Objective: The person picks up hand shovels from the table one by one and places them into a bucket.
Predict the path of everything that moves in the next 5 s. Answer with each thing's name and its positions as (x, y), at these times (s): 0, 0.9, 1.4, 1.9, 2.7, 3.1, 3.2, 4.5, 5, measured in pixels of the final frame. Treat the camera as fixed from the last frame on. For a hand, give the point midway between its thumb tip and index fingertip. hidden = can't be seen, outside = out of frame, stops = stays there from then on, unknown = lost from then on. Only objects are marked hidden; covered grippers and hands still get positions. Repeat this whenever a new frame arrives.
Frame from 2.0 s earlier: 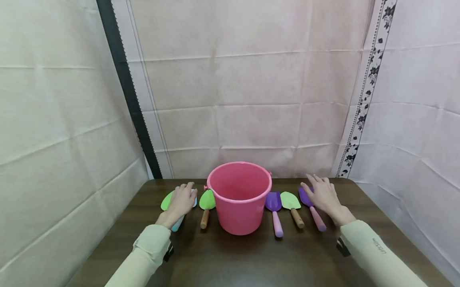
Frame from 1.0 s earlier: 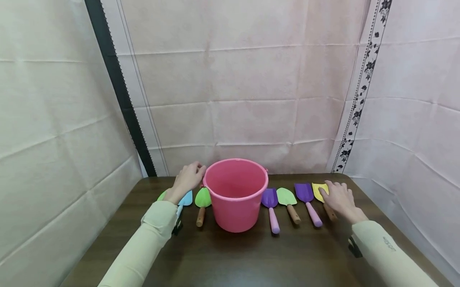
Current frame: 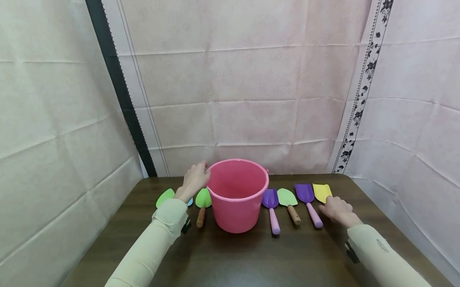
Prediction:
yellow shovel with wooden handle: (326, 198) (326, 198) (328, 197) (327, 194) (322, 187) (321, 183) (321, 183) (320, 176) (320, 173)
right hand: (324, 210) (327, 210) (329, 209) (329, 205) (324, 197) (324, 193) (324, 192) (323, 185) (323, 182)

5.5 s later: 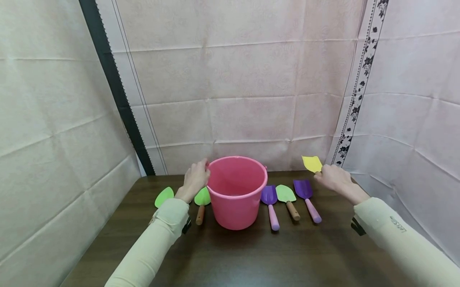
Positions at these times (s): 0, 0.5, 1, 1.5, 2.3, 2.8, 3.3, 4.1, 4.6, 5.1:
yellow shovel with wooden handle: (316, 168) (316, 166) (316, 164) (315, 162) (315, 160) (313, 158) (311, 156) (309, 155) (303, 154) (297, 152)
right hand: (320, 177) (320, 174) (320, 172) (320, 170) (320, 167) (319, 166) (318, 164) (316, 163) (310, 162) (306, 160)

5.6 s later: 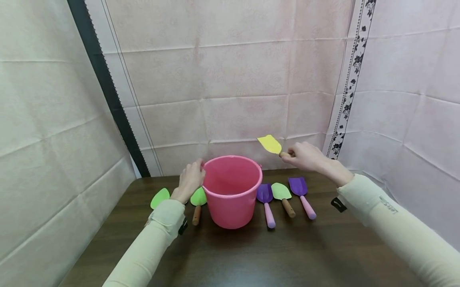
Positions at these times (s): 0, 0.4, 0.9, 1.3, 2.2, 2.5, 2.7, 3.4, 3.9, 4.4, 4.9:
yellow shovel with wooden handle: (277, 150) (264, 151) (250, 159) (240, 167) (233, 181) (233, 185) (232, 187) (232, 191) stops
right hand: (287, 157) (275, 159) (262, 165) (252, 172) (242, 180) (240, 184) (239, 186) (238, 188) (239, 191) unknown

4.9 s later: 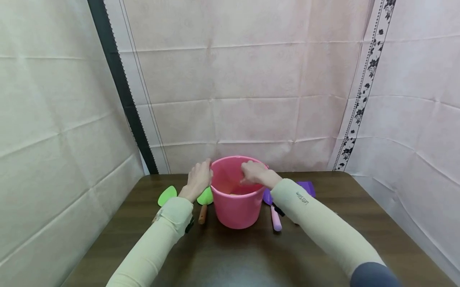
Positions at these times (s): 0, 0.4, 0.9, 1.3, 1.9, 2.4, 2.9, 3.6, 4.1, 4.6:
purple square shovel with pink handle: (308, 191) (308, 191) (308, 191) (308, 191) (311, 190) (311, 189) (309, 184) (304, 172) (306, 167) (307, 164)
right hand: (243, 181) (264, 154) (300, 175) (309, 197) (310, 206) (311, 204) (309, 197) (306, 187) (305, 181) (305, 177)

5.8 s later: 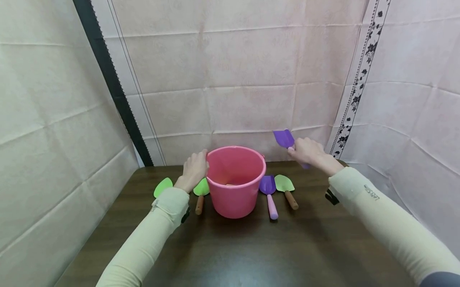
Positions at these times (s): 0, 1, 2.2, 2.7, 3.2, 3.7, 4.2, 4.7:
purple square shovel with pink handle: (289, 147) (268, 143) (241, 162) (237, 167) (236, 172) (235, 173) (235, 176) (236, 179)
right hand: (293, 153) (273, 149) (248, 163) (242, 169) (239, 171) (238, 173) (239, 176) (240, 177)

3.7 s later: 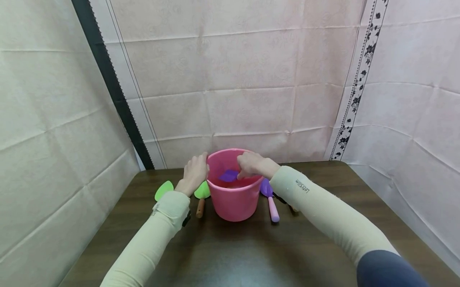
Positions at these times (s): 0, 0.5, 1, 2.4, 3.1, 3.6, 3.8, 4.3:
purple square shovel with pink handle: (236, 175) (236, 178) (236, 182) (237, 184) (240, 186) stops
right hand: (239, 175) (240, 178) (240, 179) (238, 177) (268, 154) (285, 185) (287, 194) (287, 200)

